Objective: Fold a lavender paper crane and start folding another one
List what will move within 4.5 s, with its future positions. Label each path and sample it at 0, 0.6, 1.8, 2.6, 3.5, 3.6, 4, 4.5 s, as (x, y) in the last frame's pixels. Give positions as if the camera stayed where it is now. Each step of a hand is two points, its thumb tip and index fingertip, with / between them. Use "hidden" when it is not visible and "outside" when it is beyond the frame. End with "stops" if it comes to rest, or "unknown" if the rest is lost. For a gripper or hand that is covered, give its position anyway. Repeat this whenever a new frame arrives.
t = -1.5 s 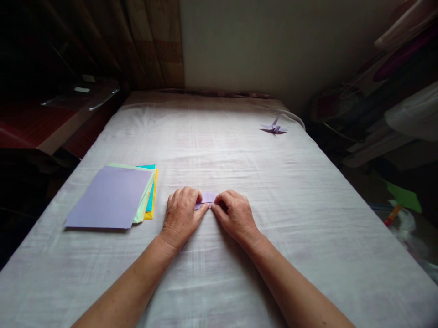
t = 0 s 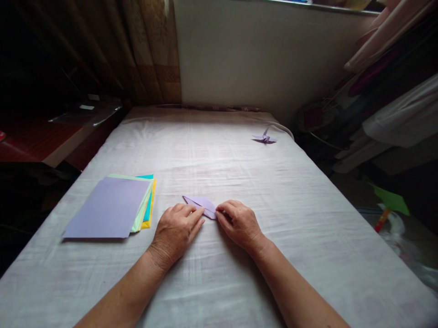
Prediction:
left hand: (201, 219)/(204, 210) (207, 226)/(208, 208) (201, 220)/(203, 218) (200, 215)/(202, 216) stops
right hand: (219, 212)/(216, 215) (227, 214)/(214, 202) (210, 222)/(206, 217) (211, 212)/(211, 216) (211, 210)/(211, 215) (211, 210)/(212, 215) (211, 211)/(211, 212) (210, 212)/(212, 210)

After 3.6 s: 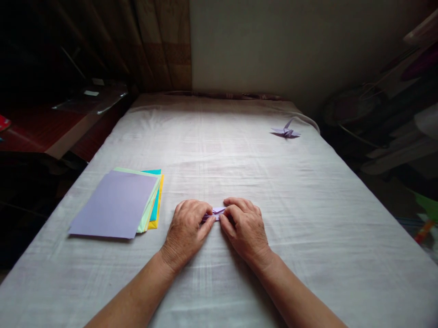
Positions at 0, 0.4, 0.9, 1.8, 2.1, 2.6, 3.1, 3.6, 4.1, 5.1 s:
right hand: (223, 213)/(224, 219) (224, 213)/(224, 215) (222, 215)/(225, 212) (220, 214)/(223, 204) (230, 215)/(229, 205) (227, 221)/(223, 209) (226, 218)/(220, 215) (223, 217)/(217, 211) (222, 212)/(219, 214) (224, 212)/(221, 212)

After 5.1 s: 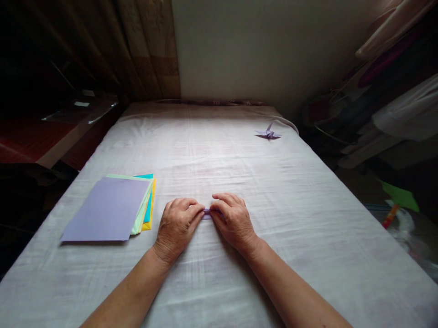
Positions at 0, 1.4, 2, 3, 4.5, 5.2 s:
partly folded lavender paper: (207, 214) (207, 219) (207, 224) (209, 208) stops
left hand: (201, 212)/(204, 210) (205, 218)/(204, 221) (203, 221)/(203, 228) (205, 215)/(205, 209) (207, 218)/(205, 213) (208, 217)/(208, 210)
right hand: (213, 209)/(210, 210) (210, 216)/(210, 220) (211, 221)/(212, 226) (212, 214)/(209, 214) (213, 216)/(206, 212) (216, 212)/(211, 200)

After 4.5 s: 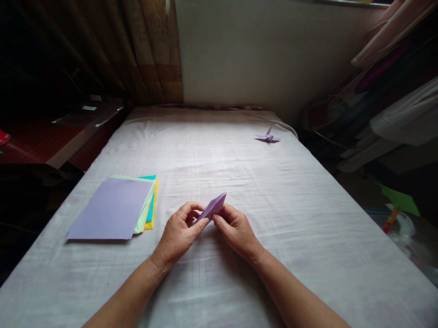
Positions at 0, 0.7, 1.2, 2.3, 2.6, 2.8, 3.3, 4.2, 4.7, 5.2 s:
right hand: (213, 216)/(207, 212) (216, 212)/(212, 201) (217, 212)/(211, 201) (213, 217)/(207, 213) (213, 216)/(208, 210) (214, 216)/(209, 210) (215, 215)/(212, 213) stops

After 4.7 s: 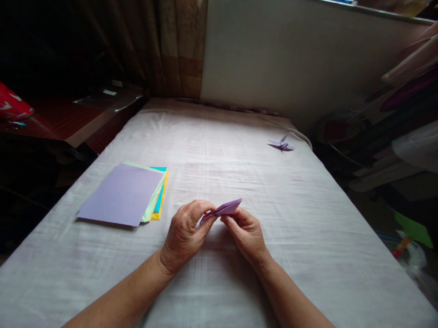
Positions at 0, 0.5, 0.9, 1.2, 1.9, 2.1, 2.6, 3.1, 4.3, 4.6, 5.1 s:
partly folded lavender paper: (222, 210) (222, 210) (222, 210) (221, 210) (216, 209) (218, 211) (219, 212) (219, 213) (218, 210) (216, 210) (209, 211)
left hand: (214, 214)/(217, 212) (215, 216)/(216, 214) (213, 215)/(216, 213) (214, 216)/(217, 215) (217, 212)/(216, 211) (220, 215)/(217, 212) (225, 219)/(217, 213) (217, 218)/(213, 216) (225, 241)/(218, 210) (210, 249)/(206, 214) (209, 248)/(204, 215)
right hand: (222, 217)/(220, 214) (222, 215)/(219, 213) (222, 217)/(219, 215) (222, 216)/(220, 215) (225, 214)/(222, 213) (223, 216)/(222, 215) (223, 215)/(222, 221) (222, 216)/(219, 215) (217, 231)/(216, 208) (223, 230)/(226, 207) (212, 235)/(212, 209)

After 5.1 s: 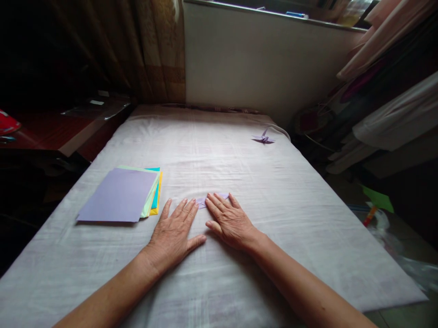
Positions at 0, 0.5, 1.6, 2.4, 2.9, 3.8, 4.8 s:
partly folded lavender paper: (203, 202) (214, 198) (211, 200) stops
left hand: (205, 234)/(199, 206) (225, 224)/(216, 200) (200, 210)/(201, 207) (202, 206)/(209, 201) (201, 205)/(209, 200) (204, 198)/(205, 200) (202, 194)/(202, 190)
right hand: (207, 222)/(205, 200) (221, 218)/(219, 198) (220, 214)/(219, 199) (221, 208)/(210, 205) (215, 203)/(207, 201) (214, 195)/(213, 200) (211, 193)/(213, 198)

